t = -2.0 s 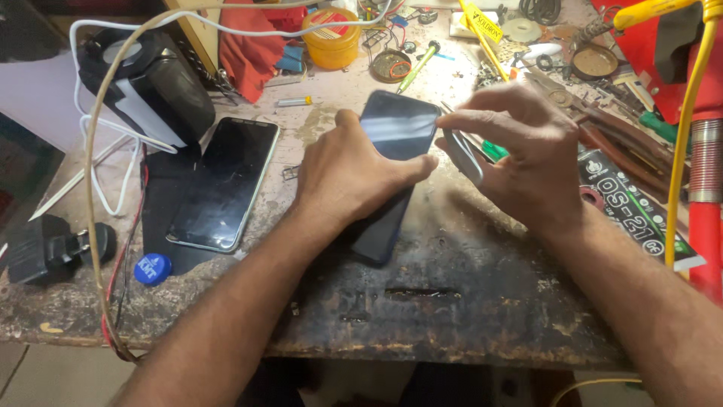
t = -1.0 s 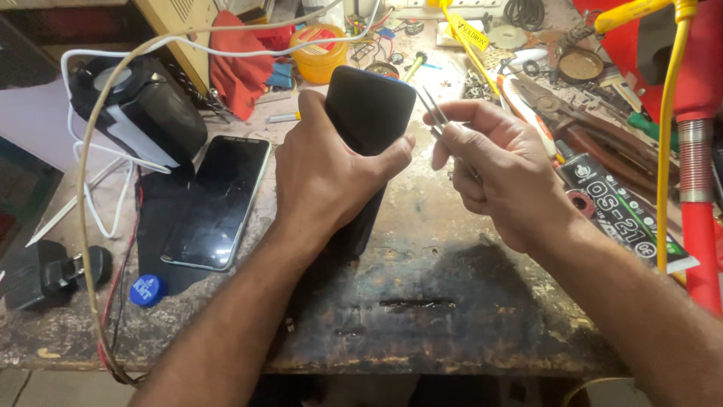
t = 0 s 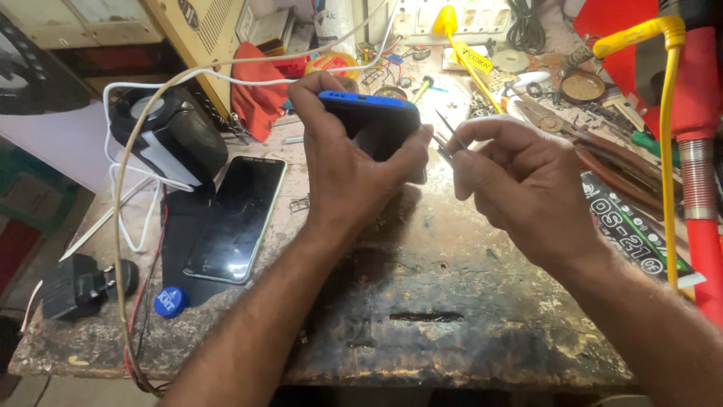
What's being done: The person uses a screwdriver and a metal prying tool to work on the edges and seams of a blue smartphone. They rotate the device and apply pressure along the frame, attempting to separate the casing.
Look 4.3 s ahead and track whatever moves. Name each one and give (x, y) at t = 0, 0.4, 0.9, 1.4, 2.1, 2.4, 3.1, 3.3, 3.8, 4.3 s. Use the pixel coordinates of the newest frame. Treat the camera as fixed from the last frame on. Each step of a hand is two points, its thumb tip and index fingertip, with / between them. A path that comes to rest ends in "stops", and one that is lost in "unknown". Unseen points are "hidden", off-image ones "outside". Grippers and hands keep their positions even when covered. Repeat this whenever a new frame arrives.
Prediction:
blue smartphone: (378, 133) (387, 136) (381, 138) (388, 144) (382, 152) (382, 155) (380, 161) (377, 164) (386, 171) (382, 165)
metal tweezers: (455, 153) (467, 155) (460, 162) (465, 162) (490, 162) (472, 196) (463, 237) (460, 244) (435, 265) (447, 231)
left hand: (427, 135)/(341, 88) (439, 129)/(344, 86) (430, 122)/(338, 78) (434, 117)/(362, 95) (427, 127)/(353, 102) (418, 136)/(359, 108) (403, 159)/(371, 144) (399, 171)/(367, 155) (408, 187)/(375, 161) (411, 186)/(377, 155)
right hand: (464, 160)/(452, 147) (469, 159)/(453, 149) (462, 143)/(454, 144) (467, 145)/(461, 146) (485, 139)/(477, 154) (469, 166)/(463, 179) (453, 206)/(448, 217) (449, 216)/(442, 222) (433, 232)/(415, 226) (442, 208)/(420, 218)

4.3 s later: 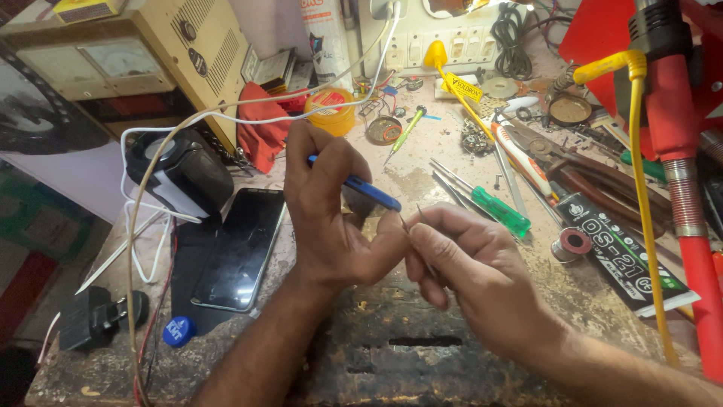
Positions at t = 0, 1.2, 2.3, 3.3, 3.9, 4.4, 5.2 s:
blue smartphone: (359, 197) (356, 190) (349, 188) (352, 184) (357, 174) (364, 184) (346, 178)
metal tweezers: (425, 256) (426, 232) (429, 225) (393, 276) (429, 230) (432, 228) (425, 230)
left hand: (387, 215)/(354, 188) (378, 186)/(348, 177) (376, 189)/(344, 181) (389, 210)/(337, 155) (381, 201)/(333, 139) (411, 185)/(335, 140) (399, 173)/(322, 149)
right hand: (419, 234)/(400, 244) (409, 216)/(402, 212) (421, 214)/(420, 237) (396, 243)/(375, 252) (427, 211)/(393, 217) (430, 208)/(422, 211) (421, 221)/(422, 232)

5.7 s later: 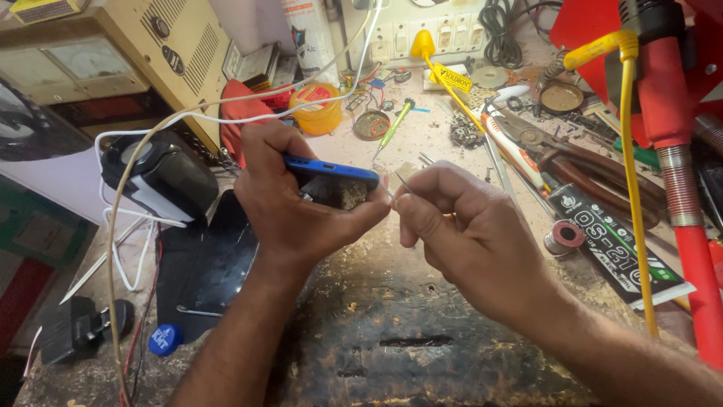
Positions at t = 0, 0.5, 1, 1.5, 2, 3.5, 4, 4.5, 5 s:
blue smartphone: (330, 183) (337, 189) (340, 190) (347, 179) (350, 184) (391, 189) (373, 190) (361, 179) (358, 196)
metal tweezers: (411, 203) (409, 206) (423, 214) (417, 176) (438, 184) (482, 157) (468, 173) (455, 200) (444, 217)
left hand: (381, 178)/(299, 152) (390, 186)/(304, 154) (388, 182)/(305, 152) (397, 172)/(318, 147) (393, 182)/(318, 136) (388, 225)/(373, 151) (369, 201)/(369, 151) (357, 184)/(304, 104) (339, 158)/(313, 139)
right hand: (407, 205)/(398, 210) (409, 212)/(403, 216) (415, 199)/(410, 215) (409, 177)/(407, 193) (440, 177)/(413, 178) (460, 163)/(450, 141) (452, 177)/(437, 168) (443, 199)/(425, 188) (434, 229)/(414, 209)

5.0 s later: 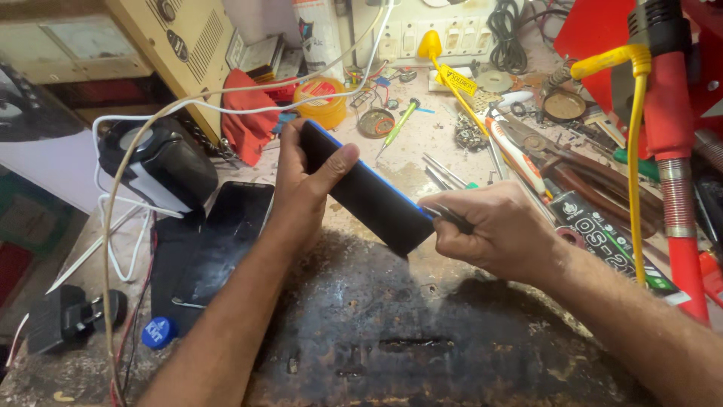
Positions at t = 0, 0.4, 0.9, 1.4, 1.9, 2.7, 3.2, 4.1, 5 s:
blue smartphone: (366, 190) (368, 191) (356, 186) (359, 182) (361, 181) (376, 184) (378, 189) (369, 196) (374, 173)
metal tweezers: (452, 216) (451, 209) (452, 214) (445, 215) (453, 217) (421, 180) (393, 150) (457, 221) (459, 217)
left hand: (350, 151)/(323, 130) (357, 149)/(327, 129) (338, 145)/(315, 127) (341, 149)/(314, 126) (343, 149)/(316, 122) (342, 137)/(334, 118) (347, 140)/(334, 118) (377, 177)/(328, 123) (395, 165)/(286, 114)
right hand: (441, 227)/(422, 206) (437, 222)/(425, 212) (437, 223)/(415, 203) (437, 219)/(412, 191) (440, 225)/(413, 200) (411, 196)/(423, 196) (382, 162)/(400, 164) (445, 240)/(403, 211) (441, 221)/(426, 178)

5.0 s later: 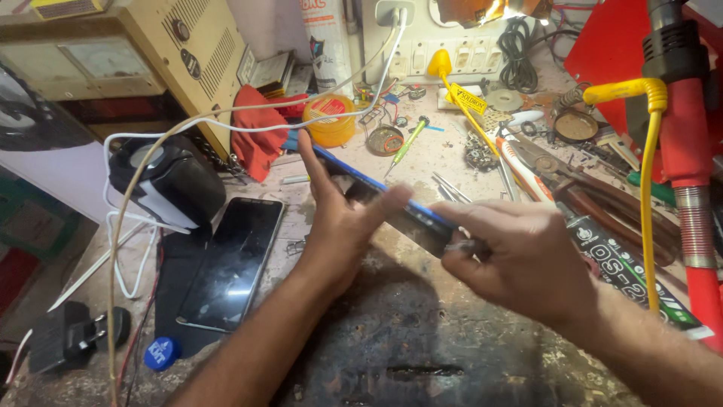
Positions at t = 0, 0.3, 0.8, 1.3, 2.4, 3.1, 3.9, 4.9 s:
blue smartphone: (382, 199) (385, 198) (377, 197) (382, 201) (395, 210) (405, 225) (451, 259) (449, 254)
metal tweezers: (469, 246) (464, 253) (455, 254) (456, 254) (463, 267) (494, 238) (530, 203) (524, 206)
left hand: (404, 192)/(294, 136) (411, 210)/(305, 137) (393, 207)/(314, 126) (398, 217)/(326, 142) (384, 239)/(345, 123) (407, 230)/(371, 134) (480, 256)/(426, 152) (474, 251)/(423, 152)
right hand: (450, 249)/(436, 206) (445, 256)/(435, 203) (446, 260)/(421, 204) (446, 257)/(430, 205) (431, 290)/(406, 196) (456, 281)/(415, 203) (470, 196)/(453, 160) (463, 200)/(446, 168)

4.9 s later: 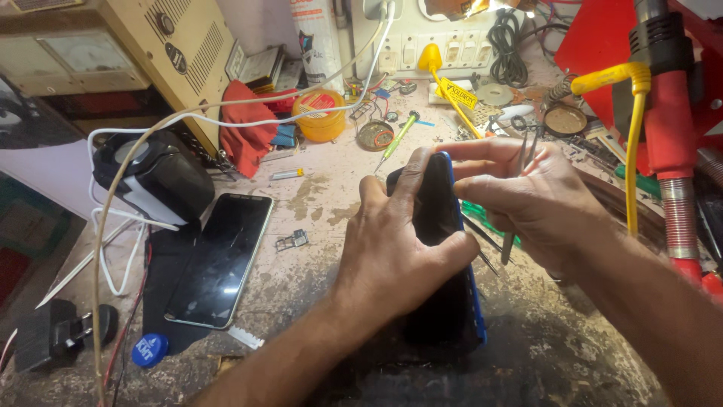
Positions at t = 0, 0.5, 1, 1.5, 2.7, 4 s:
blue smartphone: (443, 246) (440, 253) (430, 252) (400, 220) (406, 228) (404, 226)
metal tweezers: (517, 198) (497, 194) (510, 203) (490, 249) hidden hidden
left hand: (468, 243)/(417, 144) (468, 245)/(416, 152) (451, 245)/(412, 152) (405, 200)/(369, 128) (387, 227)/(381, 144) (394, 204)/(380, 140)
right hand: (456, 192)/(440, 160) (447, 187)/(440, 168) (482, 168)/(463, 146) (435, 258)/(417, 198) (407, 283)/(401, 171) (420, 265)/(406, 178)

